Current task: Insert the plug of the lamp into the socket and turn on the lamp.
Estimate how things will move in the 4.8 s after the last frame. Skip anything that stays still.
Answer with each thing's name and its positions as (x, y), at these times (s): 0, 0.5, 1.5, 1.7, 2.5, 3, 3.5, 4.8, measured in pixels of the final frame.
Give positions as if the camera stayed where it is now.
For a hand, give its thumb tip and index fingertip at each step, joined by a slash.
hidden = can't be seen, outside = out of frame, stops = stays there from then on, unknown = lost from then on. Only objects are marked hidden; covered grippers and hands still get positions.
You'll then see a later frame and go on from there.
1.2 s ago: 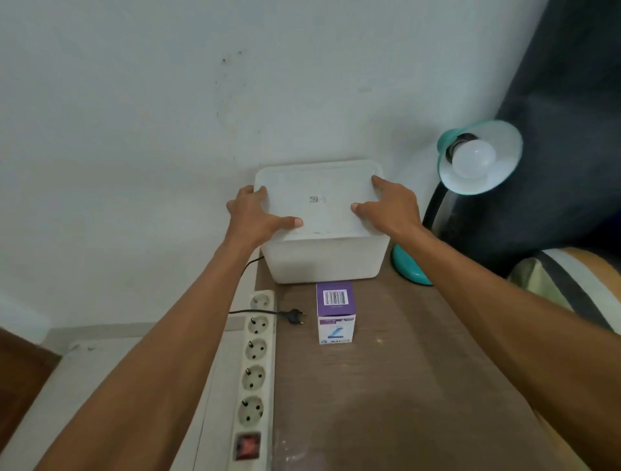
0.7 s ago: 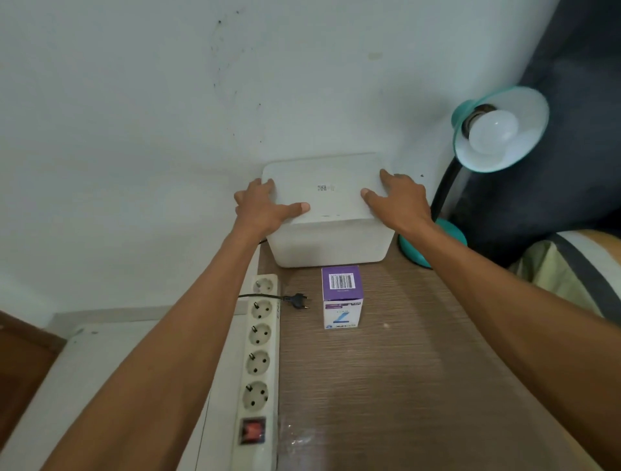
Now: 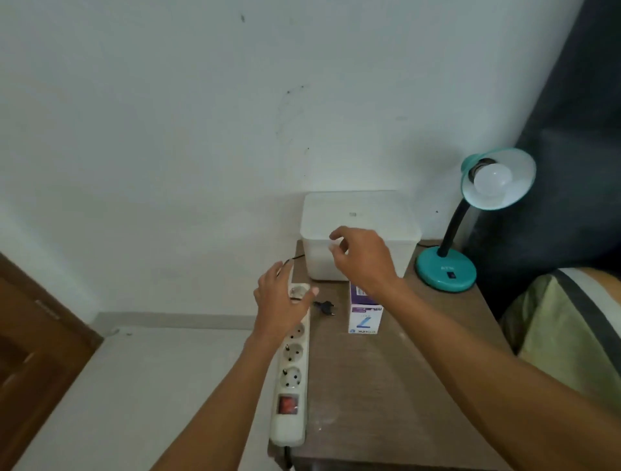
black lamp plug: (326, 308) (321, 305) (307, 300) (306, 301) (293, 311) stops
left hand: (316, 288)/(291, 261) (318, 346)/(290, 312) (318, 346)/(287, 308) (318, 346)/(291, 310) (313, 347)/(285, 312) (458, 366)/(439, 314) (445, 316)/(433, 269) (444, 311)/(433, 273)
right hand: (334, 243)/(333, 234) (316, 309)/(317, 310) (292, 303)/(298, 301) (292, 306)/(299, 307) (297, 307)/(302, 297) (460, 298)/(461, 278) (460, 299)/(470, 271) (454, 302)/(456, 275)

